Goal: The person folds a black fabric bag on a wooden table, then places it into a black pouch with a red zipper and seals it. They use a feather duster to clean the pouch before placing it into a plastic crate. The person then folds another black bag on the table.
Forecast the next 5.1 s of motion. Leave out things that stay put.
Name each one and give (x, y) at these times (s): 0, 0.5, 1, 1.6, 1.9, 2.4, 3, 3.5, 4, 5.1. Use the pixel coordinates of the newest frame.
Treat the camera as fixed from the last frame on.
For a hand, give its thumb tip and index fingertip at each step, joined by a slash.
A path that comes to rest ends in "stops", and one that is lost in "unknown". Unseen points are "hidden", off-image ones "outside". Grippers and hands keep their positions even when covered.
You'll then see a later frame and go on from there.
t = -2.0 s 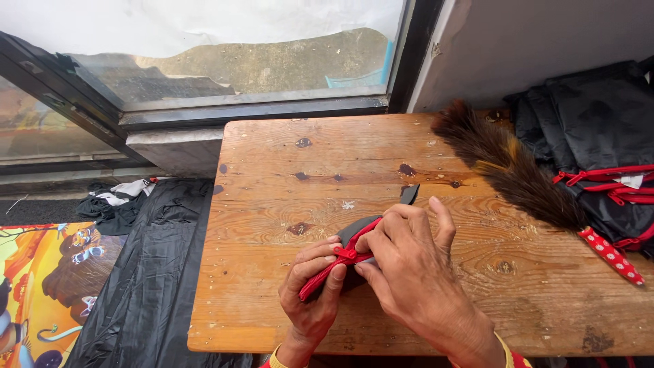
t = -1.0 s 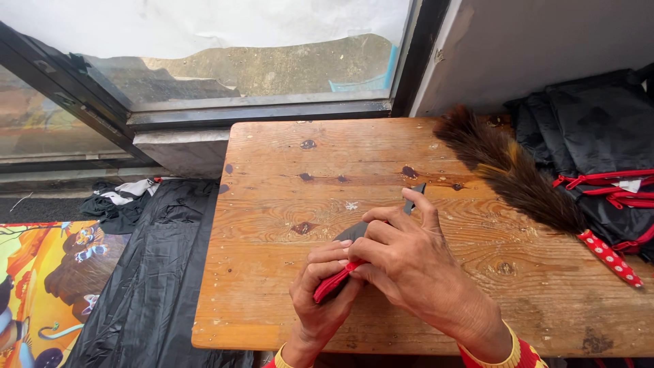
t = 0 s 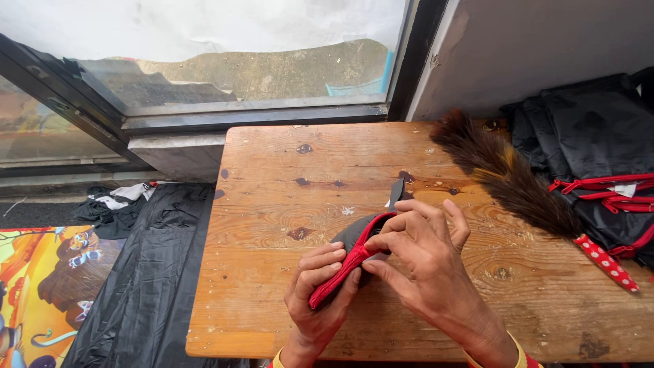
black pouch with red zipper: (350, 258) (354, 261) (351, 262) (352, 264) (342, 265) (338, 272) (341, 258) (348, 254) (350, 255) (335, 256)
left hand: (357, 273)/(339, 270) (363, 280)/(342, 267) (360, 280)/(352, 245) (366, 278)/(357, 263) (354, 267)/(347, 257) (355, 273)/(322, 236) (351, 271)/(327, 242) (356, 271)/(342, 250) (358, 273)/(359, 244) (349, 273)/(317, 248)
right hand: (364, 263)/(368, 251) (372, 276)/(377, 259) (358, 272)/(357, 262) (366, 270)/(363, 267) (342, 281)/(342, 250) (340, 258)/(341, 251) (351, 255)/(353, 258) (358, 272)/(361, 255) (363, 259)/(368, 256) (354, 262)/(340, 254)

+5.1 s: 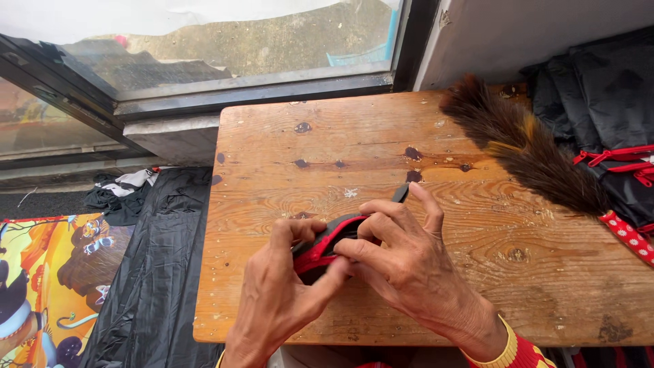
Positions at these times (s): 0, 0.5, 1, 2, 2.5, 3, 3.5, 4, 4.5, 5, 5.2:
black pouch with red zipper: (329, 247) (334, 244) (324, 255) (323, 249) (322, 247) (317, 244) (329, 237) (356, 218) (385, 240) (390, 240) (399, 251)
left hand: (345, 264)/(310, 238) (347, 276)/(332, 226) (334, 271)/(308, 224) (328, 263)/(322, 244) (322, 263)/(321, 247) (317, 262)/(320, 246) (322, 255)/(317, 238) (402, 303)/(395, 269) (367, 226)/(353, 193) (370, 220)/(333, 192) (378, 221)/(367, 211)
right hand: (349, 253)/(333, 245) (339, 254)/(339, 244) (349, 251)/(336, 240) (346, 251)/(351, 234) (330, 249)/(298, 250) (304, 256)/(306, 256) (373, 215)/(378, 224) (412, 227)/(393, 203) (355, 252)/(367, 199) (385, 237)/(399, 193) (427, 222)/(452, 205)

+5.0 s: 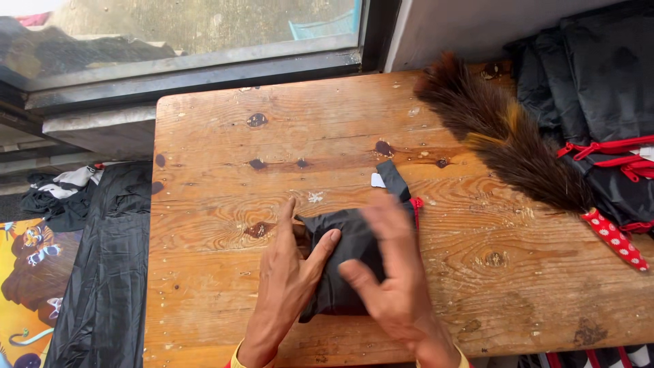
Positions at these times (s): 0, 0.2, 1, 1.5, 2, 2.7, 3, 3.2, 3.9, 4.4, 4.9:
black pouch with red zipper: (356, 261) (366, 267) (338, 165) (338, 168) (329, 164) (332, 156) (325, 162) (329, 161) (347, 155) (338, 196) (333, 208)
left hand: (334, 234)/(292, 199) (343, 236)/(332, 220) (310, 157)/(317, 146) (310, 157)/(313, 151) (298, 158)/(305, 146) (305, 171)/(304, 136) (299, 176)/(298, 144) (302, 175)/(300, 142) (324, 169)/(319, 144) (300, 158)/(274, 142) (333, 175)/(333, 149)
right hand: (346, 267)/(362, 210) (397, 234)/(426, 210) (358, 150)/(360, 119) (363, 161)/(356, 146) (353, 169)/(349, 152) (348, 154)/(356, 139) (341, 161)/(347, 142) (348, 155)/(355, 132) (370, 149)/(386, 134) (358, 179)/(398, 153) (339, 184)/(339, 151)

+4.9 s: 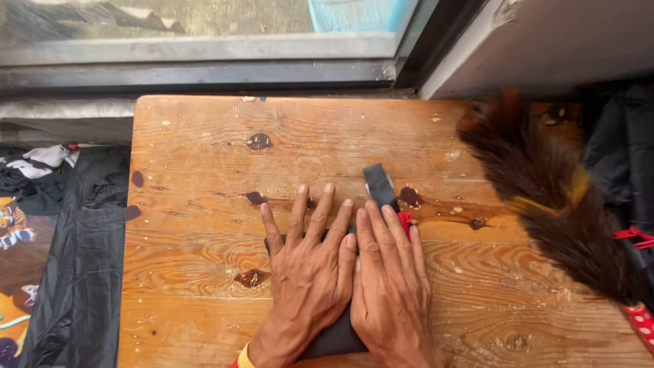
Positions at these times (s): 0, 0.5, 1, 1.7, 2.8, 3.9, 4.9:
black pouch with red zipper: (347, 286) (348, 296) (349, 305) (345, 294) (357, 294) (350, 288) (383, 353)
feather duster with red dotted handle: (559, 210) (559, 210) (559, 210) (553, 199) (373, 280) (421, 265) (476, 212)
left hand: (350, 239)/(352, 202) (331, 321)/(277, 239) (297, 363)/(278, 360) (303, 346)/(276, 316) (303, 344)/(283, 353) (296, 340)/(262, 316) (347, 366)/(340, 283)
right hand: (358, 259)/(361, 214) (371, 297)/(430, 234) (427, 339)/(402, 340) (602, 282)/(626, 272) (432, 318)/(451, 315) (493, 326)/(490, 318) (559, 327)/(557, 320)

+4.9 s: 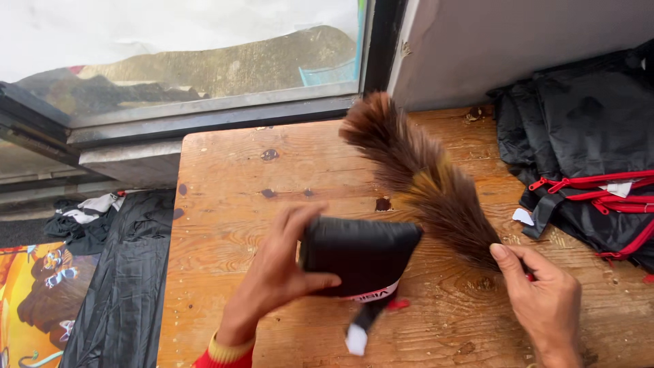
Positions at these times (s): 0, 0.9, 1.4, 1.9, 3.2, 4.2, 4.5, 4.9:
black pouch with red zipper: (358, 258) (351, 284) (353, 273) (362, 267) outside outside outside outside
feather duster with red dotted handle: (441, 199) (378, 232) (388, 173) stops
left hand: (335, 275)/(323, 207) (311, 309)/(321, 300) (311, 304)/(319, 297) (325, 297)/(332, 287) outside outside outside outside
right hand: (497, 252)/(498, 251) (423, 242)/(425, 241) (434, 241)/(430, 225) (402, 298)/(397, 258) outside outside outside outside

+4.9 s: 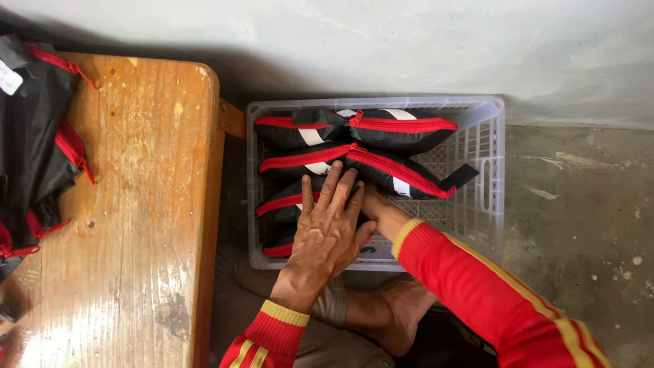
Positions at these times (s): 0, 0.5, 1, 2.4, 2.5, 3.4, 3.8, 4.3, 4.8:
feather duster with red dotted handle: (15, 361) (15, 361) (15, 361) (15, 361) (15, 361) (15, 361) outside outside outside
left hand: (375, 223)/(360, 184) (361, 270)/(343, 202) (359, 272)/(356, 186) unknown
right hand: (342, 195)/(338, 185) (340, 217)/(348, 177) (390, 192)/(399, 192) (361, 202)/(367, 212) (370, 210)/(381, 225) outside outside outside outside

